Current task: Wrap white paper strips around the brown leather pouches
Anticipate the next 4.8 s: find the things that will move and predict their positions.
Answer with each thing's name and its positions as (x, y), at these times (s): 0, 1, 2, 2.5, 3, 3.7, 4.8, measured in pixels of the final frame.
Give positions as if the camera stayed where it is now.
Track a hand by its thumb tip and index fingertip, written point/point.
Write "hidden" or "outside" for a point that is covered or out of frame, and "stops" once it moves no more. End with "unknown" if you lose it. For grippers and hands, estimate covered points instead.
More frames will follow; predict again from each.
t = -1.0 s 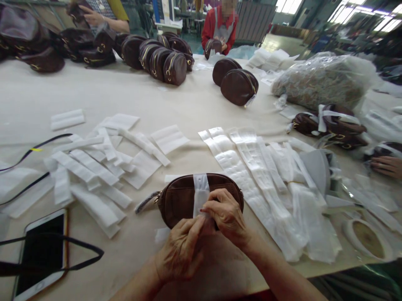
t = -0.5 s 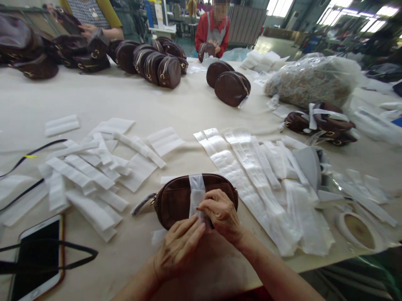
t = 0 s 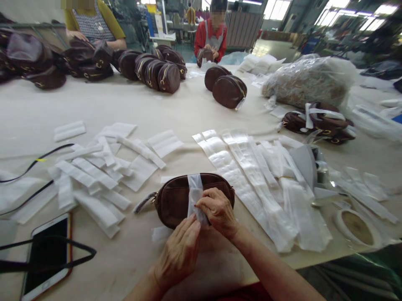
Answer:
left hand: (193, 241)/(201, 228) (200, 228)/(202, 217) unknown
right hand: (197, 203)/(198, 208) (198, 199)/(202, 204) (336, 172)/(333, 179) (373, 197)/(365, 197) (342, 216)/(340, 221) (202, 203)/(202, 207) (200, 180)/(198, 180)

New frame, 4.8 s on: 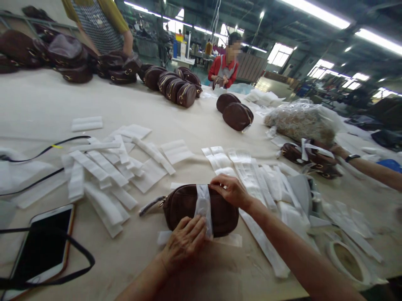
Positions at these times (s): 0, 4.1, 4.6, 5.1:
brown leather pouch: (201, 211) (297, 158) stops
brown leather pouch: (237, 116) (233, 122) (232, 196) (214, 213)
white paper strip: (203, 209) (297, 157) stops
right hand: (210, 190)/(208, 191) (240, 121)/(240, 118) (232, 202)/(232, 202) (247, 226)/(240, 211)

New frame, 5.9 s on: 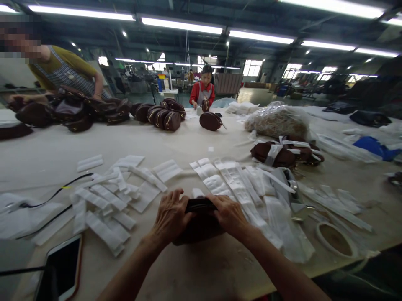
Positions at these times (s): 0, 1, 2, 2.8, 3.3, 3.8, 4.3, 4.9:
brown leather pouch: (199, 220) (193, 217) (187, 216) (193, 214) stops
narrow white foam strip: hidden (144, 178) (148, 178) (199, 190) (197, 200) (194, 207) (191, 205) (190, 205)
left hand: (190, 210)/(188, 201) (185, 210)/(186, 191) (153, 172)/(149, 174) (179, 207)/(188, 198) (174, 213)/(186, 205) (174, 214)/(186, 205) (189, 218)/(187, 201) (188, 213)/(189, 205)
right hand: (214, 209)/(205, 197) (204, 216)/(196, 208) (200, 212)/(196, 206) (200, 213)/(211, 190) (205, 214)/(208, 196) (204, 215)/(202, 203) (204, 213)/(201, 202) (198, 209)/(196, 200)

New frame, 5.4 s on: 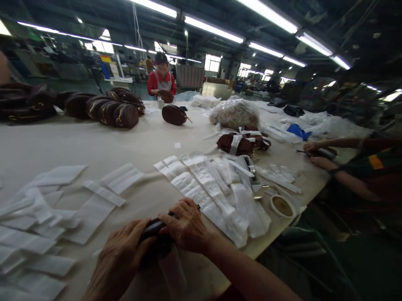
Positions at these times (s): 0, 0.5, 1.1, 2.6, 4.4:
brown leather pouch: (160, 236) (164, 234) (161, 233) (153, 241) (158, 266)
narrow white foam strip: (155, 226) (167, 223) (167, 224) hidden hidden
white paper strip: hidden hidden hidden (122, 230) (143, 216)
left hand: (151, 235)/(152, 222) (146, 241)/(148, 226) (148, 239)/(149, 225) (146, 240)/(147, 231) (152, 229)/(155, 228)
right hand: (157, 232)/(158, 217) (266, 201)/(264, 198) (203, 190)/(208, 193) (148, 222)/(151, 225) unknown

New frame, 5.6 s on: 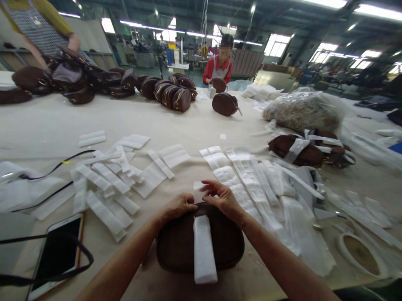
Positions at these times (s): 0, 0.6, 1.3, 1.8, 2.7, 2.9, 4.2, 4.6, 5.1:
brown leather pouch: (200, 238) (199, 240) (200, 239) (200, 241) (199, 227) (199, 227) (197, 230) (202, 219) (205, 213)
white paper strip: (199, 191) (202, 221) (201, 229) (202, 236) (201, 236) (201, 237) (201, 239) (206, 224) (211, 218)
left hand: (199, 209)/(194, 209) (198, 209)/(196, 209) (191, 207)/(194, 202) (198, 285)/(204, 251) (191, 262)/(201, 252) (191, 263)/(201, 254) (194, 262)/(204, 256) (197, 241)/(211, 235) (204, 239)/(217, 232)
right hand: (203, 199)/(200, 183) (207, 249)/(197, 233) (208, 265)/(194, 255) (213, 267)/(206, 245) (211, 266)/(201, 258) (210, 264)/(200, 256) (208, 289)/(199, 293) (210, 285)/(207, 282) (252, 243)/(245, 236)

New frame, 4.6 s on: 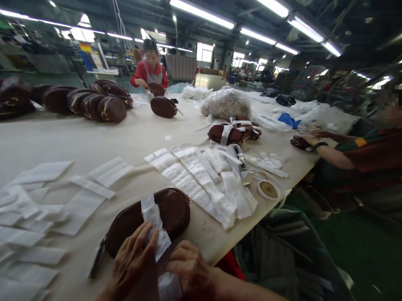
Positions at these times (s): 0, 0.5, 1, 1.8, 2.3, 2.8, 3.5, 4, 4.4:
brown leather pouch: (148, 222) (150, 214) stops
white paper strip: (154, 224) (157, 217) (154, 214) (154, 212) (154, 213) (156, 216) (153, 216) (152, 214) (153, 218)
thin translucent paper strip: hidden hidden hidden (189, 236) (162, 234) (112, 260) stops
left hand: (147, 245)/(160, 232) (152, 240)/(165, 226) (149, 235)/(161, 224) (150, 233)/(161, 223) (150, 234)/(161, 223) (152, 238)/(162, 223) (150, 240)/(159, 226) (147, 240)/(152, 235) (150, 243)/(156, 233)
right hand: (168, 276)/(165, 276) (200, 219)/(194, 217) (232, 159)/(230, 158) (166, 255)/(169, 256) (147, 253)/(149, 251) (166, 237)/(167, 240) (167, 234)/(158, 236) (164, 238)/(160, 238) (166, 241)/(158, 244)

